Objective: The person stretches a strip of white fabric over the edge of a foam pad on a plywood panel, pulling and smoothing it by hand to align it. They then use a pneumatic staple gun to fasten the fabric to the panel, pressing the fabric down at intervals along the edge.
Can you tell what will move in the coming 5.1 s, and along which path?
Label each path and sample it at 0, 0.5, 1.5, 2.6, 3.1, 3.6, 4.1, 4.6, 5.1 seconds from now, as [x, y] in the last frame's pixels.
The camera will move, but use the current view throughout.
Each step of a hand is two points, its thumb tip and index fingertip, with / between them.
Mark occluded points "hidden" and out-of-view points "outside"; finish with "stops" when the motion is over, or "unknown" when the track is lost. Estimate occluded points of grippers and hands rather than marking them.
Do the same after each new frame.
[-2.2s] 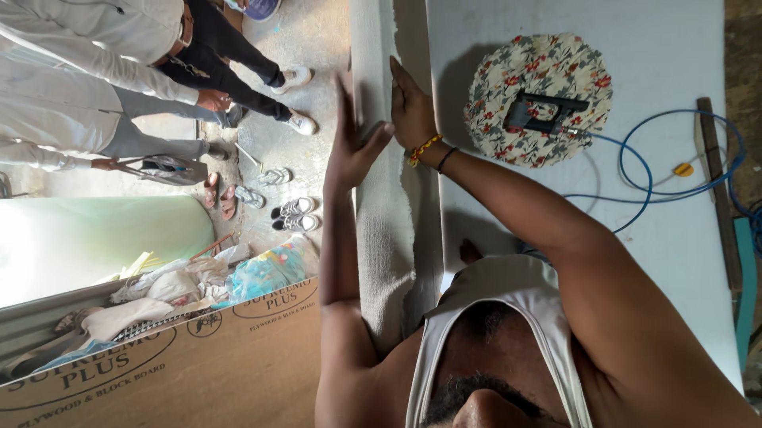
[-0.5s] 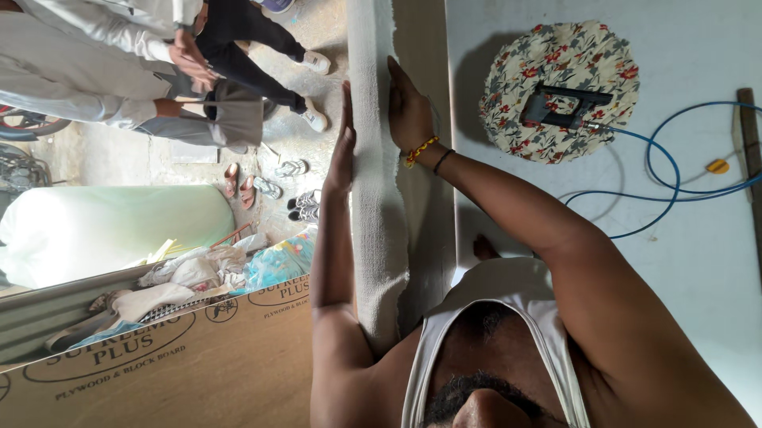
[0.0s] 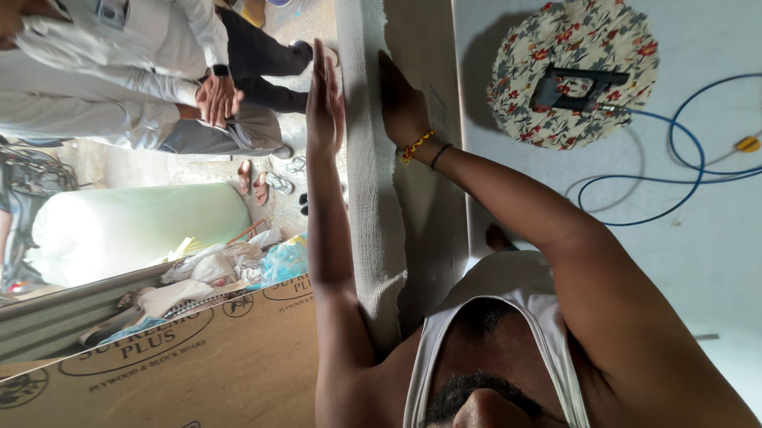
pneumatic staple gun: [576, 90] [576, 90] [576, 90] [490, 76] [442, 91] [455, 76] [455, 74] [434, 114] [479, 102]
white fabric: [371, 190] [369, 192] [394, 113] [410, 182] [406, 202] [402, 208] [401, 215] [397, 223] [396, 209]
foam-padded plywood panel: [426, 208] [426, 208] [455, 130] [444, 154] [443, 168] [438, 168] [436, 172] [437, 190] [436, 166]
left hand: [325, 63]/[320, 26] [363, 88]/[346, 38] [386, 113]/[386, 56] [394, 111]/[400, 70] [392, 117]/[398, 76] [387, 118]/[394, 83] [388, 118]/[394, 83] [383, 127]/[374, 114] [381, 119]/[371, 103]
right hand: [385, 84]/[382, 48] [382, 93]/[379, 59] [500, 94]/[502, 77] [506, 99]/[505, 83] [471, 103]/[475, 76] [476, 98]/[479, 70] [475, 94]/[475, 73] [471, 123]/[472, 110] [504, 115]/[502, 85]

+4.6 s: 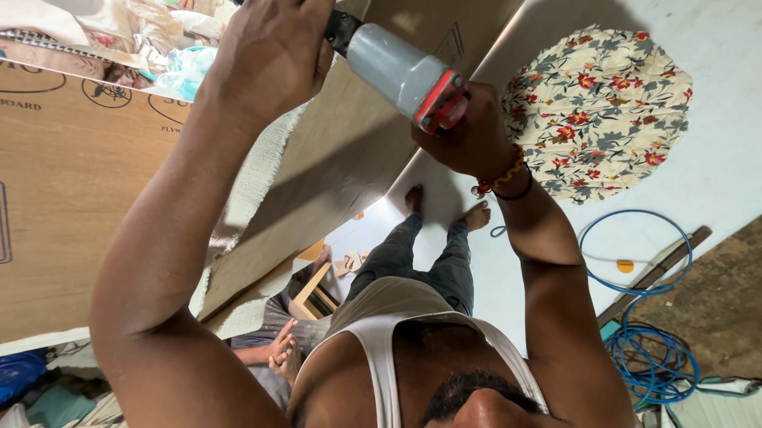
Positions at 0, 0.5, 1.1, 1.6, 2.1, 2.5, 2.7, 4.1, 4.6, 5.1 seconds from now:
pneumatic staple gun: [399, 71] [465, 89] [577, 154] stops
white fabric: [260, 172] [261, 162] [200, 85] [271, 102] [291, 173] [302, 210] [310, 231] [361, 306] [311, 299] [298, 295]
foam-padded plywood panel: [339, 160] [352, 137] [320, 122] [362, 123] [322, 179] [297, 213] [306, 234] [347, 292] [306, 292] [294, 289]
left hand: [320, 41]/[316, 15] [317, 32]/[314, 0] [185, 84]/[176, 87] [287, 36]/outside unknown
right hand: [418, 123]/[429, 111] [468, 130]/[492, 98] [559, 160]/[570, 143] [453, 174]/[458, 154] [221, 283]/[214, 247] [244, 283]/[265, 238] [267, 283]/[320, 229] [402, 316]/[417, 275] [363, 318]/[371, 280] [361, 316]/[369, 277]

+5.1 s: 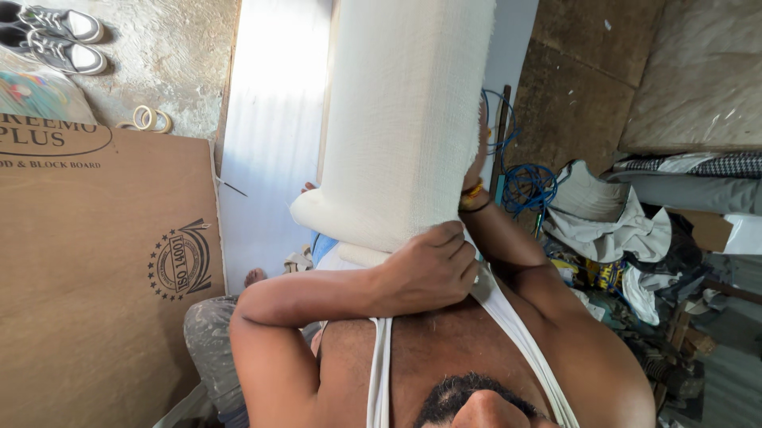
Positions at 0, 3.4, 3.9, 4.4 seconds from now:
white fabric: [405, 125] [376, 87] [382, 48] [370, 45]
foam-padded plywood panel: [395, 125] [376, 87] [387, 50] [385, 50]
left hand: [460, 274]/[459, 261] outside outside unknown

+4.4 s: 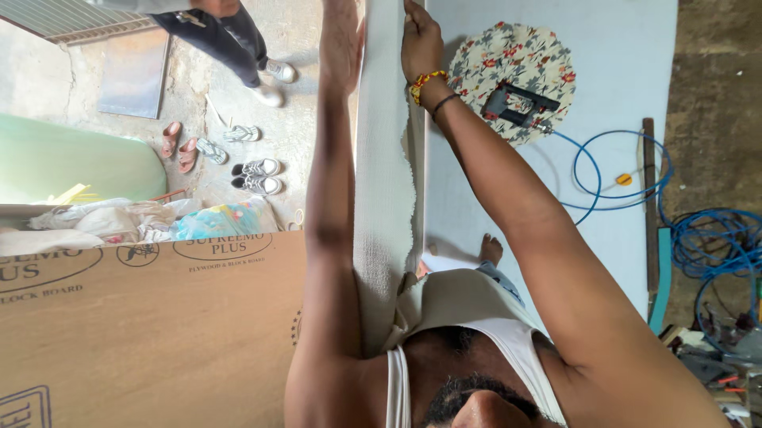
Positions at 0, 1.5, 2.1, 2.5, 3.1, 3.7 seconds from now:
white fabric: [383, 178] [391, 170] [396, 177] [394, 163] [379, 170] [364, 171]
foam-padded plywood panel: [398, 178] [398, 170] [400, 177] [400, 163] [413, 174] [407, 181]

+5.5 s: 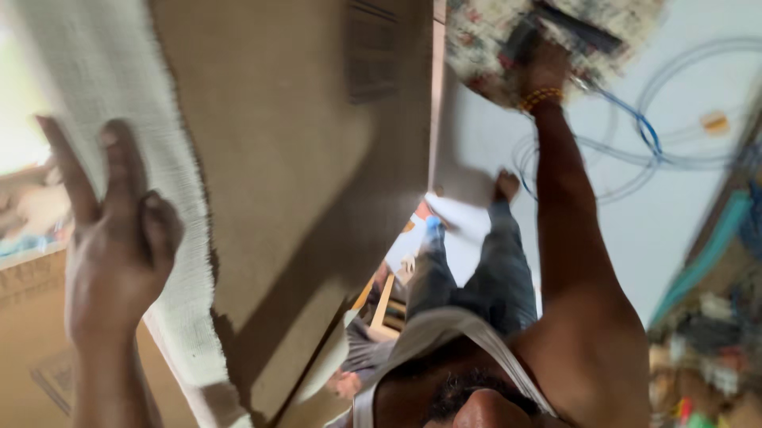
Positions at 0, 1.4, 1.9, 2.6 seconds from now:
pneumatic staple gun: hidden [269, 85] [276, 88] [267, 146]
white fabric: [149, 155] [214, 289] stops
foam-padded plywood panel: [292, 178] [280, 243] [284, 250] [287, 261]
left hand: [144, 195]/[103, 130] [190, 180]/[183, 117] [182, 162]/[113, 103] [186, 164]/[146, 124]

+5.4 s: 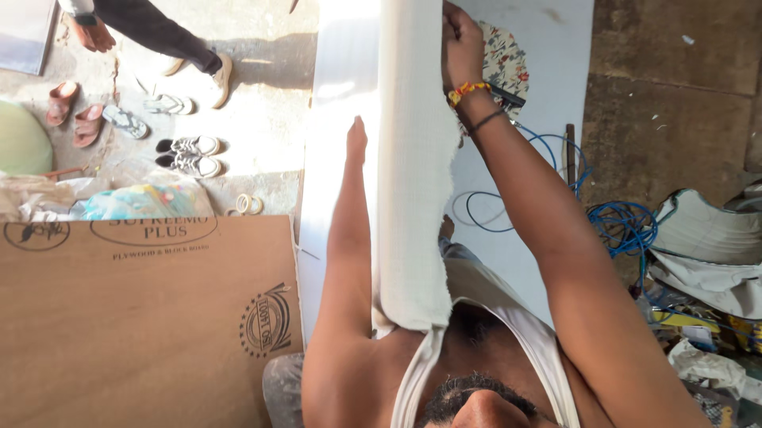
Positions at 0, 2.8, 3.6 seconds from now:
white fabric: [412, 166] [401, 172] [388, 167]
left hand: [367, 81]/[375, 84] outside outside
right hand: outside [430, 33]/outside [420, 31]/outside

